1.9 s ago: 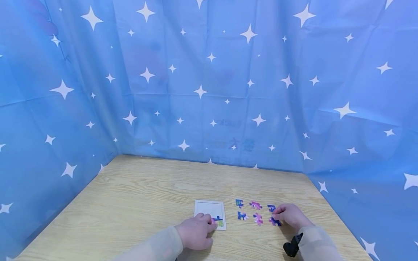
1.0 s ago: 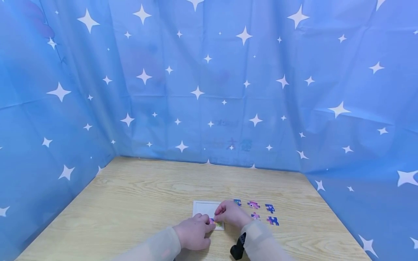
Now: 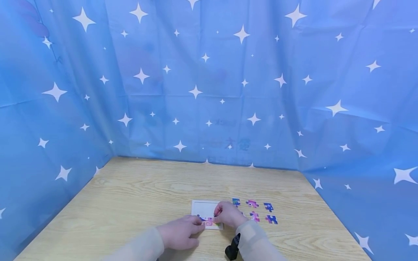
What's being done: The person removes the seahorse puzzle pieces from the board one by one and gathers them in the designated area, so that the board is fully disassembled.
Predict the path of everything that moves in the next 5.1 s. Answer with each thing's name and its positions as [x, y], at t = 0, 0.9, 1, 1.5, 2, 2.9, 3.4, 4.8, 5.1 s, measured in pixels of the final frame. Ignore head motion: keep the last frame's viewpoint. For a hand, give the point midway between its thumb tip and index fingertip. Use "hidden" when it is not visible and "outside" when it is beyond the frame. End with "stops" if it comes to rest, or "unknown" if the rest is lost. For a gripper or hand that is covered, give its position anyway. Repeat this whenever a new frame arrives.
right hand: [219, 218] [219, 218] [218, 217] [202, 216] stops

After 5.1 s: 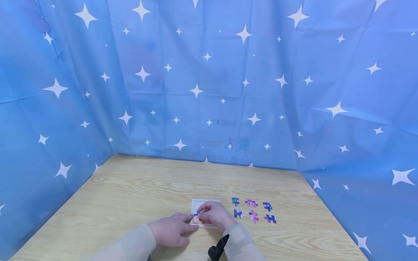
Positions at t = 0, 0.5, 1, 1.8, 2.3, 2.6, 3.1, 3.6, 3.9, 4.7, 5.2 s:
peach and blue puzzle piece: [197, 218] [197, 218] [198, 218] [211, 218] [231, 220] [238, 224] [240, 227] [240, 229] [240, 229] hidden hidden
right hand: [203, 215] [203, 215] [204, 213] [217, 213] [238, 217] [245, 221] [248, 226] [243, 220] [232, 215] [210, 215] [210, 220]

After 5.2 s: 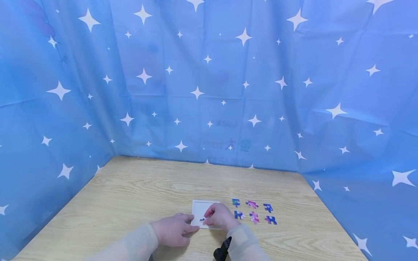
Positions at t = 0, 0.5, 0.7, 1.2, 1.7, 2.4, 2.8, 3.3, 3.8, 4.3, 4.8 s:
left hand: [200, 237] [208, 238] stops
right hand: [210, 221] [211, 221] [210, 221] [211, 222] [210, 222] [210, 220] [210, 220] [210, 220] [210, 219] [211, 219] [218, 217]

